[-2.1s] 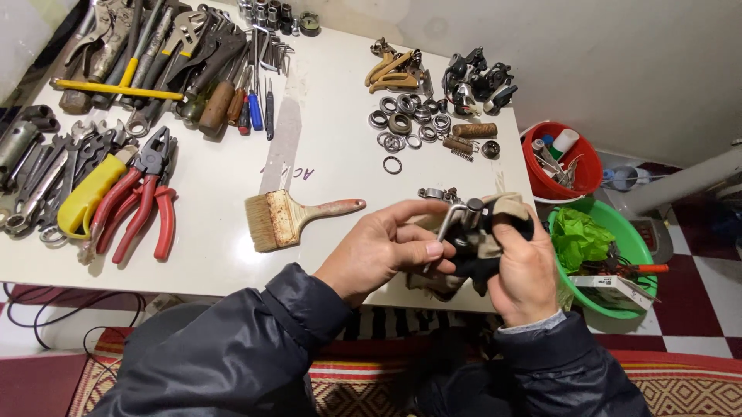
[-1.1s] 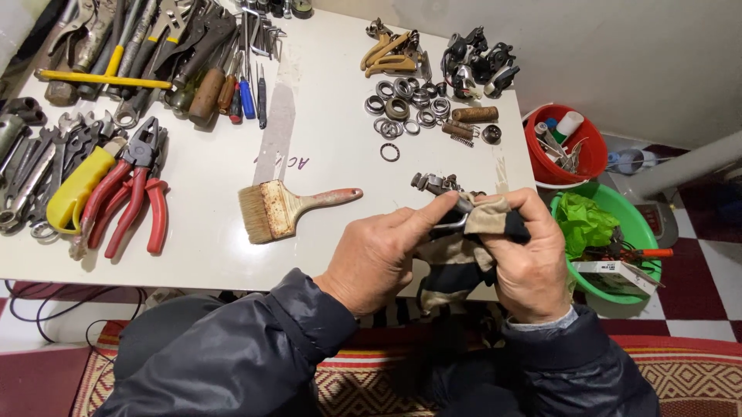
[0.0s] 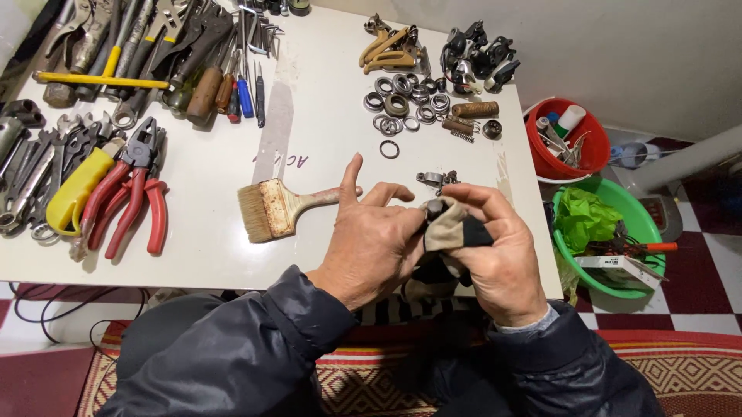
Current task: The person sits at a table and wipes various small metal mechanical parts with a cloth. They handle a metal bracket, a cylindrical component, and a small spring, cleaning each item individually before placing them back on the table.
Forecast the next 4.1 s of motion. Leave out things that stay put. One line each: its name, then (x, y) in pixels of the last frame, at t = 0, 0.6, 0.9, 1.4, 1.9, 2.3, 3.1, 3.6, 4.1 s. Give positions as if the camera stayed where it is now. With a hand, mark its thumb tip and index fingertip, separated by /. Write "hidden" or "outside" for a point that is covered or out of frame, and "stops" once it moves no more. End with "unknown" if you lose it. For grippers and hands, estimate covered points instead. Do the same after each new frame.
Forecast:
black and beige striped cloth: (452, 235) (460, 248) (459, 256) (447, 253) (455, 239) (446, 240) (444, 300) (443, 266) (459, 250)
metal quick-release lever bolt: (431, 211) (420, 219) (429, 211) (401, 180) (424, 201) (432, 207) (442, 219) (433, 220) (430, 216)
left hand: (425, 228)/(416, 234) (447, 242)/(409, 184) (440, 230)/(433, 221) (413, 190)/(405, 195) (424, 203)/(420, 208) (424, 209)/(429, 210) (429, 217)/(437, 213) (423, 217)/(425, 217) (417, 213)/(422, 209)
right hand: (430, 231)/(450, 192) (471, 217)/(482, 193) (471, 210)/(482, 200) (479, 207)/(475, 193) (446, 230)/(450, 209) (438, 239)/(444, 216) (455, 242)/(455, 224) (445, 246)/(449, 236) (441, 248)/(447, 223)

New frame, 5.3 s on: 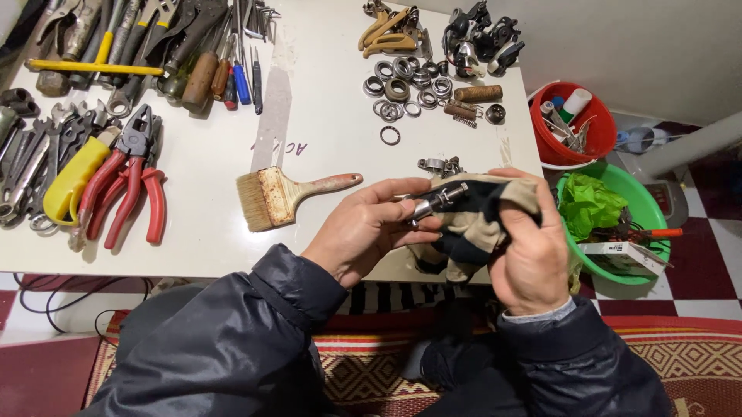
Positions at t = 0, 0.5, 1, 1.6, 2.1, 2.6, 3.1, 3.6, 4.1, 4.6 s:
black and beige striped cloth: (475, 224) (469, 238) (464, 247) (461, 259) (461, 290) (461, 282) (466, 260) (462, 266) (468, 263) (467, 261)
metal quick-release lever bolt: (431, 204) (444, 217) (429, 223) (433, 220) (443, 226) (442, 225) (429, 217) (435, 219) (442, 219) (447, 221)
left hand: (412, 203)/(428, 185) (446, 224)/(445, 208) (442, 232)/(441, 220) (436, 227)/(440, 208) (449, 236)/(458, 218) (445, 230)/(452, 211) (442, 238)/(435, 202) (447, 239)/(447, 218) (446, 235)/(451, 206) (447, 239)/(454, 212)
right hand: (508, 189)/(507, 176) (483, 201)/(479, 183) (454, 236)/(454, 211) (463, 256)/(459, 219) (473, 249)/(473, 230) (474, 240)/(477, 227) (459, 251)/(470, 230) (471, 242)/(475, 214) (477, 230)/(480, 211) (475, 229)/(477, 213)

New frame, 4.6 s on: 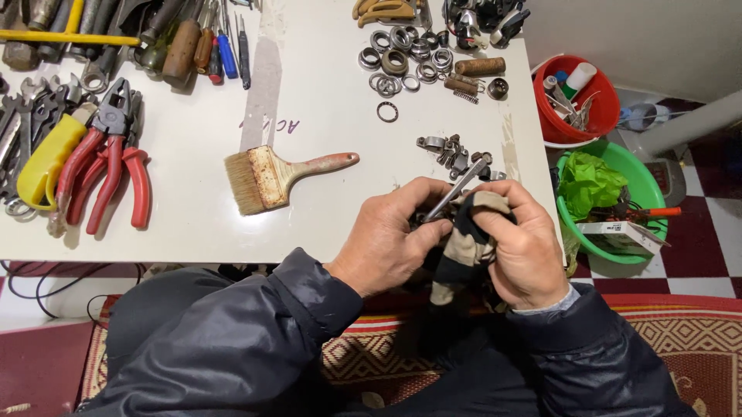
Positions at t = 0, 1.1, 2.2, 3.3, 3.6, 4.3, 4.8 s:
black and beige striped cloth: (466, 243) (464, 225) (463, 241) (466, 226) (471, 215) (467, 234) (458, 238)
metal quick-release lever bolt: (446, 202) (435, 196) (440, 199) (417, 197) (409, 189) (429, 198) (409, 193)
left hand: (446, 221)/(454, 192) (443, 215)/(452, 196) (442, 220)/(444, 207) (449, 220)/(445, 209) (435, 208)/(438, 203) (445, 220)/(445, 210) (440, 216)/(440, 207)
right hand: (475, 210)/(477, 193) (471, 210)/(484, 195) (470, 223)/(477, 199) (479, 215)/(480, 190) (495, 211)/(504, 176) (470, 207)/(473, 181) (465, 221)/(469, 196)

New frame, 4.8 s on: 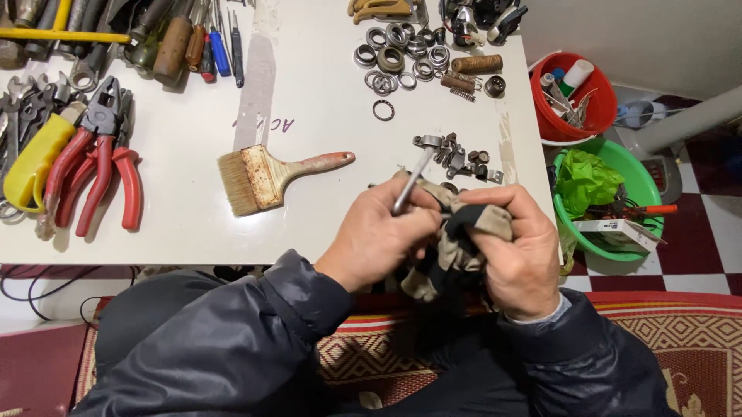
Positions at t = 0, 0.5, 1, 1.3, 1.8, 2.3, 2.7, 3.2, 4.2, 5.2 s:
black and beige striped cloth: (458, 240) (456, 219) (465, 221) (464, 245) (457, 232) (453, 225) (445, 224) (462, 224) (444, 267) (464, 237)
metal quick-release lever bolt: (408, 195) (406, 191) (412, 193) (459, 211) (408, 194) (391, 176) (400, 186) (404, 188) (415, 195) (419, 207)
left hand: (439, 218)/(439, 209) (432, 214)/(437, 209) (434, 211)/(435, 203) (449, 236)/(436, 237) (431, 224)/(432, 217) (426, 190)/(428, 182) (433, 196)/(434, 201) (431, 204)/(434, 208) (450, 226)/(447, 217) (453, 235)/(449, 234)
right hand: (465, 222)/(469, 197) (461, 225)/(464, 195) (480, 210)/(485, 185) (471, 222)/(470, 197) (453, 229)/(456, 207) (472, 205)/(475, 184) (452, 220)/(454, 193) (472, 222)/(478, 183) (479, 209)/(477, 182) (466, 230)/(467, 206)

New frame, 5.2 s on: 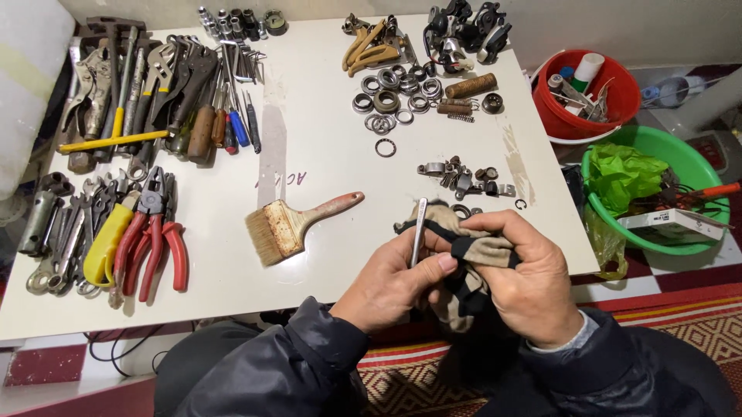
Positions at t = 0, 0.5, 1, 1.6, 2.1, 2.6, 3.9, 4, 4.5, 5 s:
black and beige striped cloth: (466, 261) (466, 264) (463, 268) (468, 258) (469, 224) (451, 240) (460, 249) (457, 261) (470, 270) (466, 286)
metal quick-release lever bolt: (417, 237) (426, 245) (421, 246) (421, 246) (425, 248) (439, 256) (415, 240) (415, 243) (419, 252) (412, 250)
left hand: (453, 260)/(451, 259) (453, 270)/(445, 259) (448, 271)/(444, 262) (448, 273)/(448, 260) (448, 274)/(449, 262) (442, 276)/(430, 272) (434, 250)/(435, 252) (430, 254)/(432, 255) (424, 264)/(417, 249) (422, 266)/(402, 243)
right hand: (468, 253)/(464, 230) (466, 258)/(464, 233) (463, 259)/(460, 234) (469, 243)/(470, 223) (481, 223)/(490, 199) (457, 236)/(453, 216) (456, 251)/(456, 222) (452, 256)/(449, 231) (476, 255)/(447, 216) (449, 250)/(442, 246)

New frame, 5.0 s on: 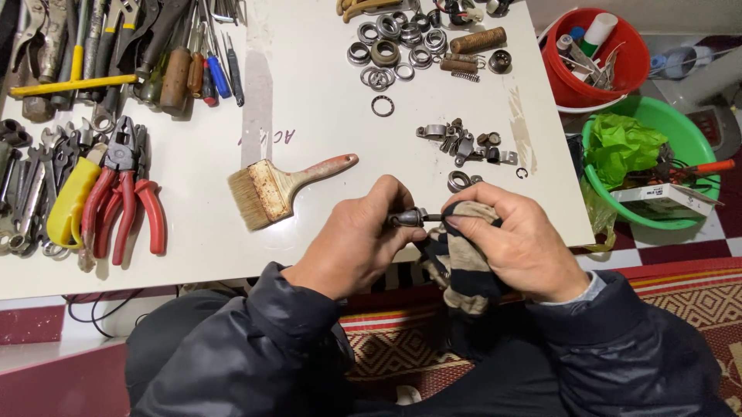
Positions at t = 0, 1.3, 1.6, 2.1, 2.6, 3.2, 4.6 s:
black and beige striped cloth: (466, 257) (452, 242) (435, 275) (438, 260) (377, 241) (522, 120) (394, 204)
metal quick-release lever bolt: (412, 218) (408, 223) (416, 214) (405, 207) (364, 161) (353, 153) (370, 137)
left hand: (421, 235)/(401, 210) (413, 210)/(418, 217) (413, 218)/(427, 206) (406, 203)/(409, 196) (358, 155)/(361, 144) (345, 149)/(348, 142) (370, 123)/(376, 119)
right hand: (451, 219)/(443, 215) (465, 233)/(452, 207) (448, 219)/(449, 206) (442, 215)/(447, 196) (392, 248)/(378, 222) (541, 95)/(542, 86) (408, 208)/(406, 165)

